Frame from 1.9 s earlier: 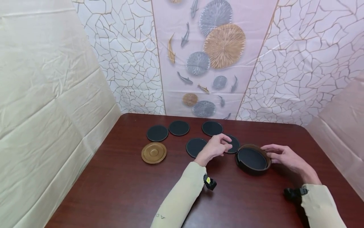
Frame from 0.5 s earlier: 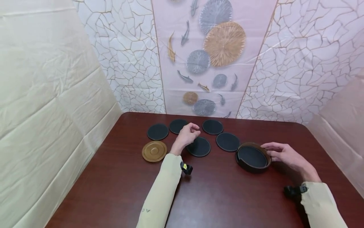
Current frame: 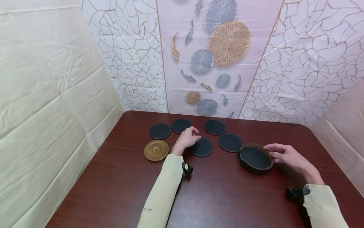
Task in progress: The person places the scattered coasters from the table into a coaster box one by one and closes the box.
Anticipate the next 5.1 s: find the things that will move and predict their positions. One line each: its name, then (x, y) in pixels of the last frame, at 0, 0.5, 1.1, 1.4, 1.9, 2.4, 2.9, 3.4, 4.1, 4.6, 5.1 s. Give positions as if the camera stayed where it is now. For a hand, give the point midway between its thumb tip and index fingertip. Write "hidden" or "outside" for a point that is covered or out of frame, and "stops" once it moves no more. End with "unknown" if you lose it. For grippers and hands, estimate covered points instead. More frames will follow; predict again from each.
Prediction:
round black coaster: (201, 147) (201, 147) (201, 146) (201, 146) (202, 147) (202, 146) (203, 145) (209, 145) (215, 144) (226, 140) (238, 141)
left hand: (203, 135) (200, 138) (198, 140) (198, 140) (196, 139) (197, 137) (200, 134) (207, 134) (213, 134) (221, 132) (231, 133)

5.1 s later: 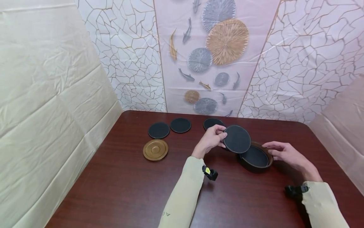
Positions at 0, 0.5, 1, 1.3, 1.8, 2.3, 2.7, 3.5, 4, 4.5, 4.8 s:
round black coaster: (237, 139) (242, 144) (245, 147) (249, 149) (250, 152) (255, 155) stops
left hand: (230, 132) (235, 136) (238, 140) (241, 142) (244, 143) (247, 147) (246, 145) (228, 136) (225, 135) stops

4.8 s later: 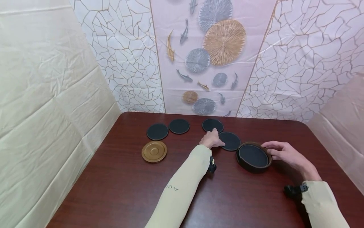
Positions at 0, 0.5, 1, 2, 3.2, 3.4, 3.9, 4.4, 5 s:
round black coaster: (229, 141) (229, 141) (230, 139) (228, 140) (225, 138) (227, 137) (231, 138) (236, 140) (242, 145)
left hand: (223, 136) (221, 138) (220, 135) (223, 137) (219, 134) (220, 133) (224, 134) (228, 135) (235, 139)

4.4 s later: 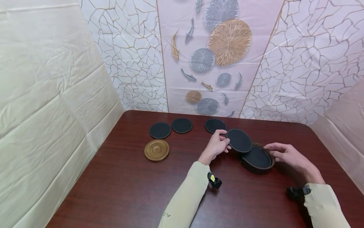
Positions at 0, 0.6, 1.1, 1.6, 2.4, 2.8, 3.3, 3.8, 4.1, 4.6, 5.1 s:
round black coaster: (239, 141) (245, 145) (250, 150) (254, 153) (257, 156) stops
left hand: (231, 136) (238, 140) (243, 142) (246, 146) (246, 147) (240, 136) (232, 127) (220, 123) (215, 123) stops

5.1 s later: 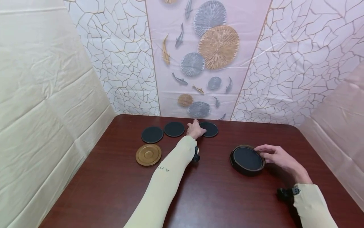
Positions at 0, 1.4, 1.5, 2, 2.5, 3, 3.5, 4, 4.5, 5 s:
round black coaster: (208, 130) (217, 134) (216, 133) (219, 141) (219, 140) (220, 142) (230, 142) (234, 147) (240, 151) (244, 154)
left hand: (205, 125) (207, 130) (208, 130) (213, 133) (213, 134) (214, 135) (221, 136) (226, 140) (232, 143) (236, 146)

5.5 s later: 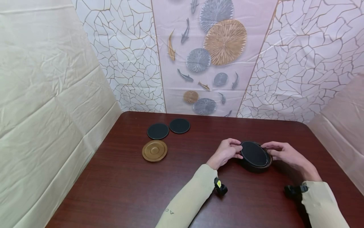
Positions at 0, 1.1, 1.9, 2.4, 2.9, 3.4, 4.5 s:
left hand: (245, 145) (238, 145) (221, 131) (209, 128) (195, 124) (181, 121) (181, 126)

